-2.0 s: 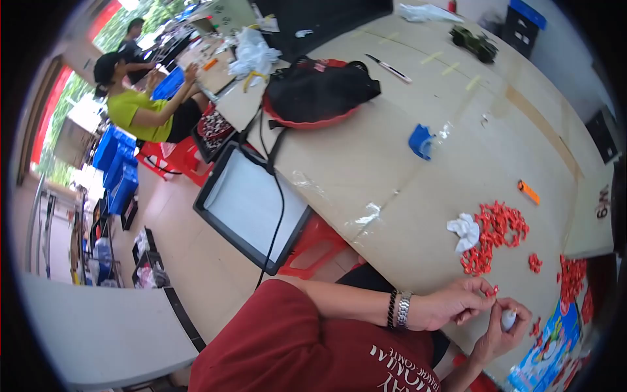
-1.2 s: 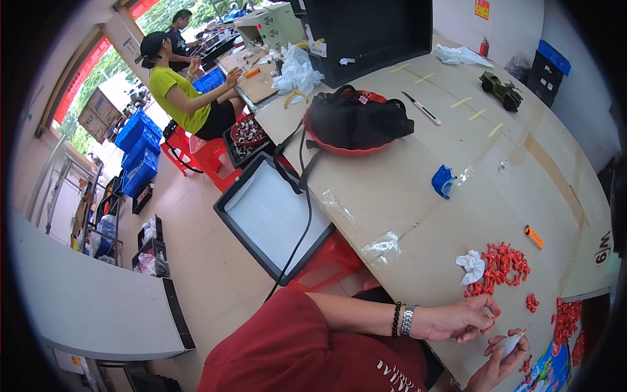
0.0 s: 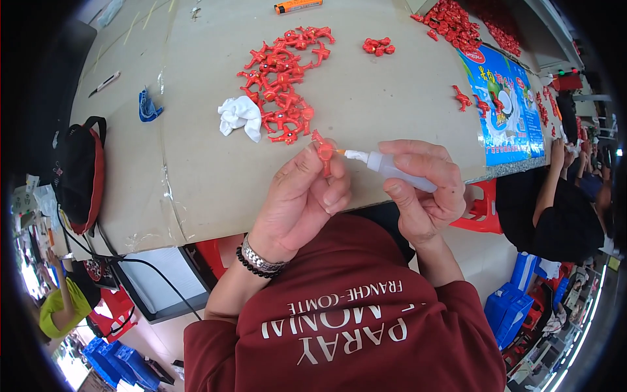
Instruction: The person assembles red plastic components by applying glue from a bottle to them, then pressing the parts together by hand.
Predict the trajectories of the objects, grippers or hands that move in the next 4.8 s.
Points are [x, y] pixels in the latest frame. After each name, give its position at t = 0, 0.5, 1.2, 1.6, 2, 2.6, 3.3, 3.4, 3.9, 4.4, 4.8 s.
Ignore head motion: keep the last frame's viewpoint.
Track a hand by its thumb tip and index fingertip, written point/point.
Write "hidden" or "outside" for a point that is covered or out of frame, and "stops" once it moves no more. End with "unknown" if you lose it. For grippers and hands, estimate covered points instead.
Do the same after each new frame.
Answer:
translucent glue bottle with needle tip: [394, 168] [391, 169] [391, 169] [392, 171] [392, 171] [388, 174] [382, 176] [382, 176] [381, 178] [384, 180] [386, 180]
left hand: [310, 145]/[331, 156] [309, 150]/[332, 144] [312, 148]/[327, 145] [311, 145]/[322, 140] [311, 144]/[319, 136] [299, 143]/[325, 145] [306, 145]/[331, 154] [306, 144]/[331, 153] [305, 143]/[328, 154] stops
right hand: [386, 181]/[404, 157] [380, 180]/[396, 159] [378, 180]/[396, 161] [379, 182]/[401, 165] [379, 182]/[400, 166] [376, 190]/[398, 168] [374, 187]/[390, 171] [372, 188]/[389, 173] [372, 191]/[387, 176] [373, 195]/[392, 177] [375, 195]/[393, 177]

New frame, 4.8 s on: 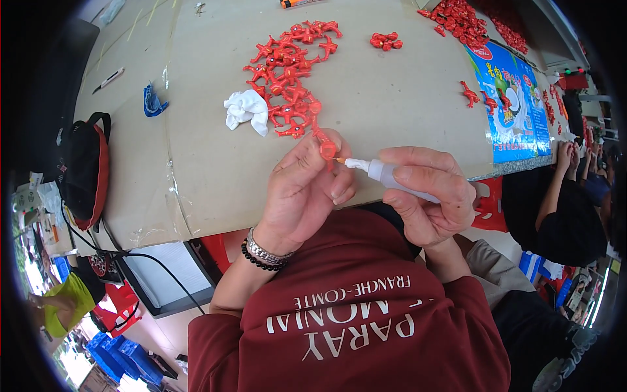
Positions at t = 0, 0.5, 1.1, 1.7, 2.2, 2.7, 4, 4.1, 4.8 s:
translucent glue bottle with needle tip: [395, 176] [402, 174] [404, 164] [432, 76] [386, 47] [390, 80] [433, 150] [432, 150] [421, 150]
red plastic figurine body: [327, 149] [328, 146] [325, 140] [323, 141] [315, 141] hidden [362, 146] stops
left hand: [313, 139]/[332, 151] [314, 138]/[333, 145] [315, 131]/[331, 137] [314, 141]/[325, 140] [311, 144]/[322, 141] unknown
right hand: [383, 191]/[402, 173] [392, 190]/[410, 171] [391, 179]/[409, 159] [419, 83]/[427, 61] [394, 49]/[390, 44] [406, 81]/[402, 71] [383, 149]/[390, 136] [381, 151]/[389, 137] [372, 156]/[384, 144]

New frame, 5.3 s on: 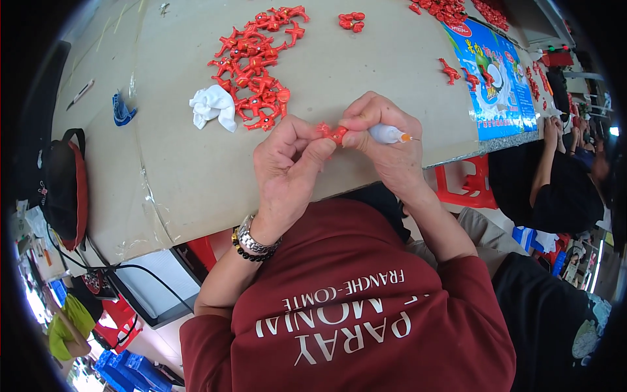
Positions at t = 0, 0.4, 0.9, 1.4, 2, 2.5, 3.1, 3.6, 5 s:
translucent glue bottle with needle tip: [387, 134] [366, 141] [364, 142] [391, 139] [409, 178] [399, 153] [392, 149] [450, 111] [454, 111]
red plastic figurine body: [327, 132] [316, 139] [316, 139] [329, 135] [333, 149] [329, 142] [331, 141] [400, 91] [452, 83]
small red figurine head: [340, 133] [326, 139] [325, 141] [343, 136] [351, 147] [346, 145] [344, 143] [415, 93] hidden
red plastic figurine body: [295, 32] [295, 32] [295, 32] [295, 32] [295, 32] [295, 32] [295, 32] [295, 32] [315, 31]
left hand: [332, 141]/[323, 138] [315, 145]/[306, 147] [316, 144]/[306, 145] [330, 141]/[323, 136] [304, 128]/[328, 144] [320, 141]/[322, 145] [322, 140]/[322, 147] [318, 142]/[307, 140] [310, 42]/[294, 37]
right hand: [339, 140]/[350, 130] [330, 147]/[340, 138] [325, 149]/[342, 142] [344, 142]/[350, 131] [349, 152]/[361, 151] [345, 153]/[352, 137] [339, 149]/[348, 136] [419, 96]/[419, 93] [424, 98]/[429, 87]

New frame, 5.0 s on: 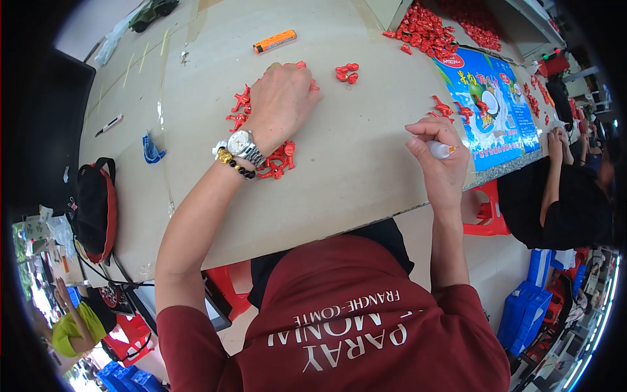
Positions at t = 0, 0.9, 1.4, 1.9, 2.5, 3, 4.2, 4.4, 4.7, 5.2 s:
translucent glue bottle with needle tip: [439, 149] [387, 184] [371, 175] [357, 185] [350, 187] stops
red plastic figurine body: [313, 86] [338, 175] [303, 185] [291, 186] [292, 187] [295, 187] [291, 186] [289, 186] [288, 185] [284, 185]
left hand: [311, 95]/[297, 92] [321, 177]/[323, 166] [296, 183]/[307, 178] [286, 183]/[298, 182] [287, 182]/[299, 184] [289, 183]/[303, 183] [292, 187]/[298, 178] [291, 185]/[296, 176] [288, 185]/[292, 175] [286, 186]/[288, 177]
right hand: [411, 140]/[414, 130] [344, 179]/[347, 162] [366, 183]/[360, 160] [365, 190]/[365, 175] [369, 195]/[356, 178] [368, 194]/[357, 177] [373, 190]/[362, 177] [372, 191]/[361, 177] [373, 192]/[361, 177] [364, 192]/[361, 181]

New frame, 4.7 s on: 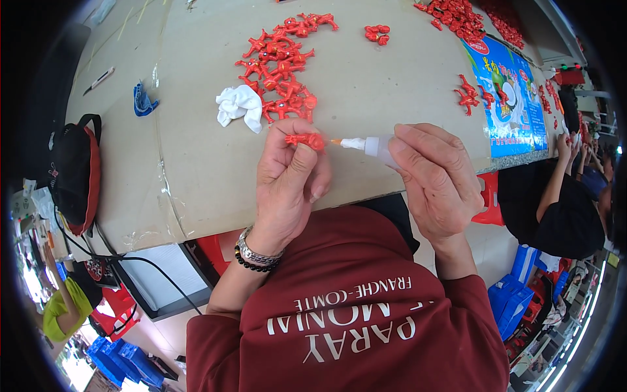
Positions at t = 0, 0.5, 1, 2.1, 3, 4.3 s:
translucent glue bottle with needle tip: [385, 150] [384, 153] [388, 154] [390, 150] [408, 51] [390, 125]
red plastic figurine body: [311, 141] [306, 141] [312, 139] [318, 141] [320, 148] [326, 144]
small red figurine head: [382, 40] [382, 40] [382, 40] [382, 40] [386, 52] hidden
left hand: [308, 142]/[312, 131] [306, 143]/[308, 133] [301, 137]/[322, 140] [303, 135]/[325, 144] [308, 142]/[327, 145] [316, 143]/[330, 146]
right hand: [404, 160]/[400, 141] [395, 159]/[400, 145] [402, 164]/[403, 146] [400, 158]/[406, 141] [393, 55]/[394, 46] [385, 121]/[382, 116]

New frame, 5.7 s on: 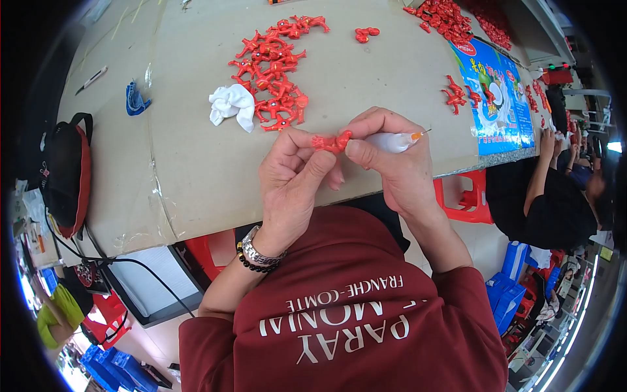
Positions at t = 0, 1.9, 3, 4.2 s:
translucent glue bottle with needle tip: [392, 142] [390, 146] [398, 148] [397, 177]
red plastic figurine body: [328, 144] [331, 147] [341, 153] [336, 153]
small red figurine head: [344, 138] [347, 148] [356, 145] [351, 156]
right hand: [348, 149]/[349, 137] [341, 156]/[355, 145] [350, 150]/[355, 139] [345, 164]/[361, 156]

